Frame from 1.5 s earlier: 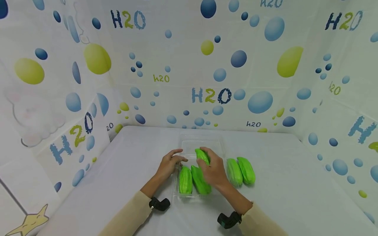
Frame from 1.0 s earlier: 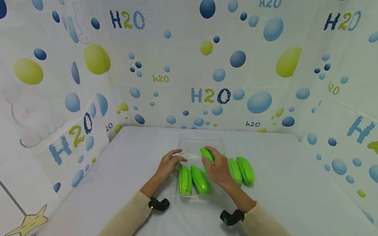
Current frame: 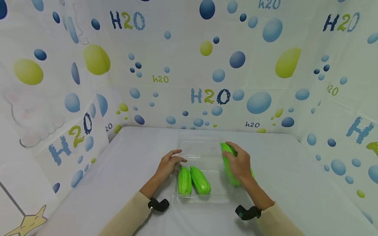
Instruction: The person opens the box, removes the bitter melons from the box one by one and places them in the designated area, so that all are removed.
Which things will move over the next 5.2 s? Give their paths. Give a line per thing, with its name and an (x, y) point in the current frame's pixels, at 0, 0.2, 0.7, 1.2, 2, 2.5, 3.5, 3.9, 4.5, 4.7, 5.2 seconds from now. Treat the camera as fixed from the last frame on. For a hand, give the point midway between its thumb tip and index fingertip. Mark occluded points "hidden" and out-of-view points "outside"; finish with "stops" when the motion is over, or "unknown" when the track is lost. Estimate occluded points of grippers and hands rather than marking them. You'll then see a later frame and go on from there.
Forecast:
green bitter melon: (229, 155) (235, 155) (247, 156) (257, 161) (258, 167) (257, 170) stops
right hand: (220, 146) (226, 147) (238, 148) (248, 149) (250, 154) (247, 158) (248, 154) (251, 146) (229, 149) (225, 149) (214, 156)

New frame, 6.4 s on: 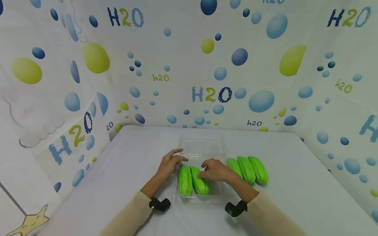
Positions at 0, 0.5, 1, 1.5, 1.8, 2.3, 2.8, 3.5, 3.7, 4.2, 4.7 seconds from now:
green bitter melon: (200, 180) (198, 180) (198, 180) (200, 181) (202, 179) (202, 176) (204, 176) (210, 170) (213, 168) (223, 161) (232, 156)
right hand: (194, 172) (191, 175) (190, 175) (189, 173) (190, 171) (191, 168) (192, 169) (197, 163) (199, 161) (210, 154) (221, 149)

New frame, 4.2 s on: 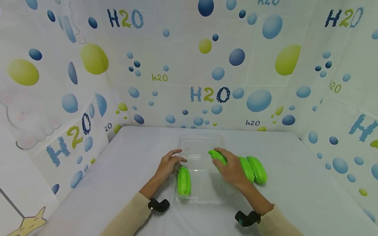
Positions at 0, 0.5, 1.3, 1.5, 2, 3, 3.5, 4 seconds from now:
green bitter melon: (221, 161) (231, 156) (247, 154) (251, 154) (259, 153) (272, 156) (270, 161) (267, 167)
right hand: (209, 154) (219, 149) (238, 147) (242, 146) (251, 145) (266, 145) (263, 149) (258, 154)

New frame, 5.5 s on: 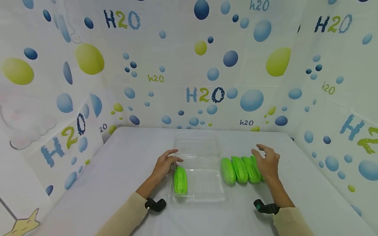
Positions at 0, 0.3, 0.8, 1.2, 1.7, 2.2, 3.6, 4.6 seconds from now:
right hand: (251, 147) (241, 148) (214, 152) (199, 156) (182, 167) (172, 175) (176, 177) (177, 172)

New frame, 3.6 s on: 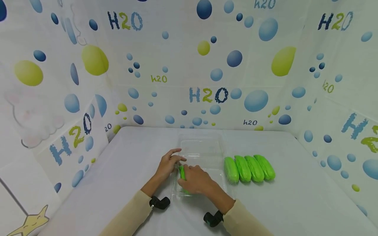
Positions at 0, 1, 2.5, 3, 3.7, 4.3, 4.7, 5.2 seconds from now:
green bitter melon: (184, 179) (188, 175) (199, 164) (213, 155) (229, 149) (247, 144) (256, 148) (266, 149)
right hand: (178, 174) (179, 169) (190, 157) (204, 148) (221, 141) (242, 137) (252, 139) (262, 140)

